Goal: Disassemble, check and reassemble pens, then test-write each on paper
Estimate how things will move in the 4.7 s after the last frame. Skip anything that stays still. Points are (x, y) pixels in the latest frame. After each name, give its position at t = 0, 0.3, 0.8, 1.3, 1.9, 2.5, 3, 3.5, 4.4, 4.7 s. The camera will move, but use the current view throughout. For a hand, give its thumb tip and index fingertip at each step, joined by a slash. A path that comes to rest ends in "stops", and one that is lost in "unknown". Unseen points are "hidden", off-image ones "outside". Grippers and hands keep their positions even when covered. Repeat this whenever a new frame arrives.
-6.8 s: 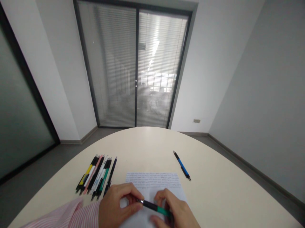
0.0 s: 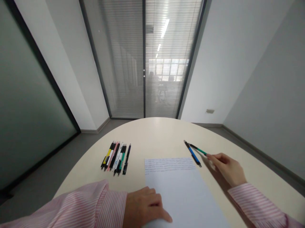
dark navy pen: (127, 159) (127, 159) (127, 159) (127, 159) (139, 165) (156, 174) (167, 162) (168, 163) (171, 165) (171, 166)
silver pen tip cone: hidden hidden hidden hidden hidden (141, 151) (150, 164) (149, 163) (152, 167) (152, 167)
left hand: outside/(170, 220) (165, 226)/(171, 221) (164, 215)/(159, 213) (154, 179)/(152, 184) (132, 152)/(132, 149) (154, 165)/(152, 162) (154, 163)/(149, 165) (153, 163)/(149, 164) (153, 166)/(151, 169) (152, 167)/(150, 172)

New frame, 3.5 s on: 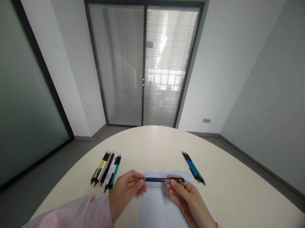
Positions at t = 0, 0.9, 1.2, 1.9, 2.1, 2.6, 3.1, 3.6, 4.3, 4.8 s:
left hand: (147, 179)/(143, 180) (147, 182)/(145, 186) (146, 184)/(144, 189) (145, 182)/(144, 188) (144, 183)/(145, 180) (145, 184)/(145, 185) (145, 188)/(146, 179) (144, 182)/(144, 187) (145, 181)/(143, 185) (143, 181)/(140, 187)

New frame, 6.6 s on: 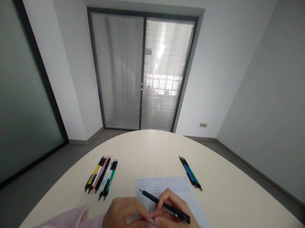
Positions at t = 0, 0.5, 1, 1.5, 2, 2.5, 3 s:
dark navy pen: (165, 206) (166, 205) (165, 206) (169, 196) (166, 201) (168, 198) (168, 197)
silver pen tip cone: (152, 221) (154, 218) (153, 220) (151, 214) (149, 208) (147, 202) hidden
right hand: (156, 222)/(161, 211) (158, 222)/(163, 208) (157, 221)/(162, 211) (160, 208)/(165, 198) (157, 214)/(162, 205) (162, 197)/(164, 203) (167, 189)/(164, 202)

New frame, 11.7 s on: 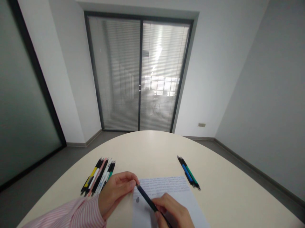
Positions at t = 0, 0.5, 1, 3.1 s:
dark navy pen: (154, 207) (158, 200) (157, 201) (158, 204)
silver pen tip cone: (138, 200) (138, 198) (134, 176) (140, 193)
left hand: (138, 183)/(139, 184) (137, 199)/(142, 193) (135, 172)/(134, 175) (141, 196)/(138, 191)

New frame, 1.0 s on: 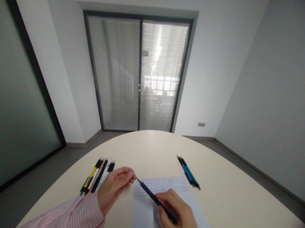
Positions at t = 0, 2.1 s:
silver pen tip cone: (134, 176) (140, 193)
left hand: (135, 172)/(134, 175) (141, 196)/(138, 191)

